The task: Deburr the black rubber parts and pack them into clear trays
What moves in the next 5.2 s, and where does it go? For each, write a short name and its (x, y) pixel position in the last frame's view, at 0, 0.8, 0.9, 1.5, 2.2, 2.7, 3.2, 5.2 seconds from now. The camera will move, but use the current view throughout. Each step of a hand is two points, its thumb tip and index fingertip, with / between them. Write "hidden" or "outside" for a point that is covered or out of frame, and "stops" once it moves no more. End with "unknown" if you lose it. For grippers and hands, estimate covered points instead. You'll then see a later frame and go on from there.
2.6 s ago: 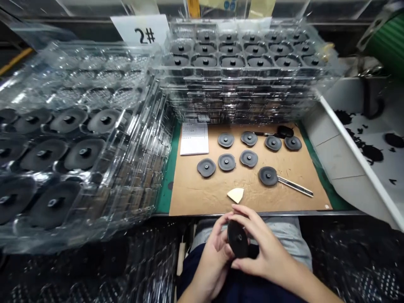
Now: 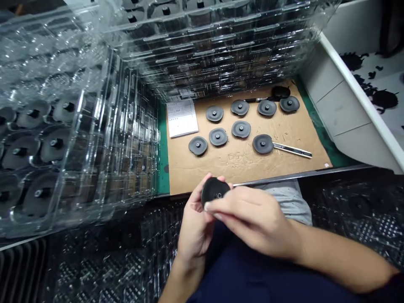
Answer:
black oval rubber part: (216, 194) (213, 189) (213, 189) (211, 186) (205, 171) (214, 183) hidden hidden
cream triangular sponge wedge: (209, 207) (228, 181) (231, 174) (241, 155) (196, 184) (213, 188) (215, 188) (238, 160)
right hand: (219, 204)/(208, 202) (234, 188)/(220, 190) (232, 204)/(215, 203) (240, 156)/(234, 140) (211, 181)/(198, 169) (220, 193)/(204, 186) (245, 194)/(224, 186) unknown

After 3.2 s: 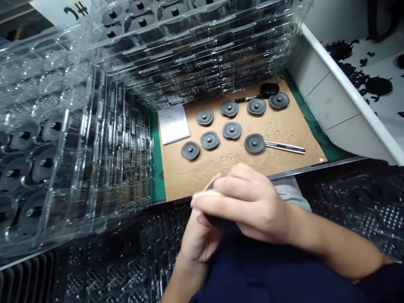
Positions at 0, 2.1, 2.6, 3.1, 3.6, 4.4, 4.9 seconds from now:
black oval rubber part: hidden hidden (212, 199) (204, 208) (212, 208) (48, 299) hidden
cream triangular sponge wedge: (201, 197) (233, 163) stops

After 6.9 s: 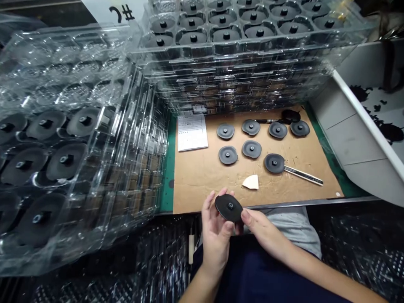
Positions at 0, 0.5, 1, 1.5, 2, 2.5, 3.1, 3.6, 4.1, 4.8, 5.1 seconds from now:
black oval rubber part: (229, 208) (214, 196) (215, 189) (216, 191) (215, 192) (218, 202) (226, 229) (247, 234) (232, 222) (214, 207) (212, 226)
cream triangular sponge wedge: (251, 182) (247, 181) (229, 179) (217, 186) (217, 183) (223, 207) (251, 288) (272, 236) hidden hidden hidden
left hand: (232, 223)/(213, 194) (208, 200)/(203, 183) (210, 189)/(206, 177) (216, 189)/(207, 179) (217, 189)/(207, 179) (222, 206)/(217, 187) (240, 270)/(228, 210) (255, 275)/(243, 212) unknown
right hand: (240, 210)/(235, 233) (250, 193)/(244, 182) (232, 182)/(228, 178) (225, 184)/(219, 184) (225, 184)/(219, 184) (221, 205)/(210, 207) (247, 258)/(228, 256) (278, 248)/(258, 240) (251, 235)/(232, 233) (223, 233)/(206, 223) (221, 236)/(204, 228)

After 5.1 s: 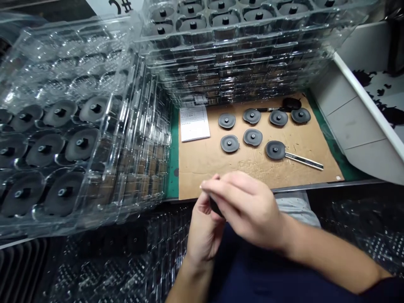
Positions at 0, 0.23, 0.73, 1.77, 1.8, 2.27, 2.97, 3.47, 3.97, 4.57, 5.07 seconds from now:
black oval rubber part: (216, 206) (234, 202) (255, 210) (248, 206) (248, 199) (226, 199) (224, 204) (238, 210) (264, 208) (288, 211) (294, 227)
cream triangular sponge wedge: hidden (247, 200) hidden (243, 181) (243, 181) (250, 171) (238, 206) (238, 174) (242, 171) stops
left hand: (223, 207)/(215, 182) (229, 218)/(225, 182) (246, 204)/(251, 188) (236, 199)/(244, 188) (233, 201)/(241, 185) (215, 208)/(222, 180) (218, 214)/(219, 184) (223, 213)/(235, 189) (253, 218)/(255, 183) (293, 234)/(276, 182) (309, 251)/(264, 170)
right hand: (224, 203)/(209, 197) (254, 206)/(238, 200) (266, 186)/(249, 187) (261, 192)/(243, 188) (259, 186)/(244, 183) (252, 175)/(242, 168) (249, 207)/(234, 206) (243, 173)/(235, 167) (321, 192)/(313, 188) (307, 210)/(302, 187) (317, 235)/(323, 217)

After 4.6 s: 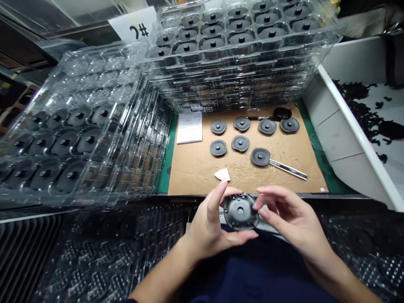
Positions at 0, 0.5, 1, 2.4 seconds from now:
black oval rubber part: (241, 211) (240, 225) (232, 205) (247, 219)
left hand: (248, 235)/(223, 183) (251, 249)/(228, 173) (242, 231)/(219, 167) (256, 247)/(241, 178)
right hand: (260, 213)/(257, 191) (252, 233)/(266, 220) (256, 212)/(259, 207) (263, 219)/(266, 213)

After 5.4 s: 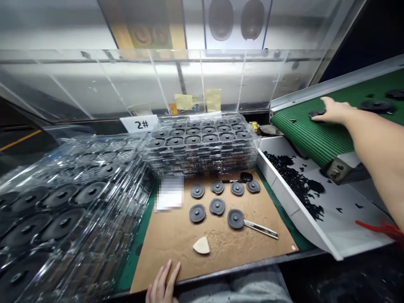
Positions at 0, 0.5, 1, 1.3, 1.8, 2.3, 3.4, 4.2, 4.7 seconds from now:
black oval rubber part: hidden (248, 261) (214, 301) (167, 285) (173, 252) (176, 250) (166, 272) (179, 269) (187, 267)
cream triangular sponge wedge: (202, 246) (202, 246) (202, 246) (200, 250) (204, 244) (180, 260) (160, 254) hidden hidden

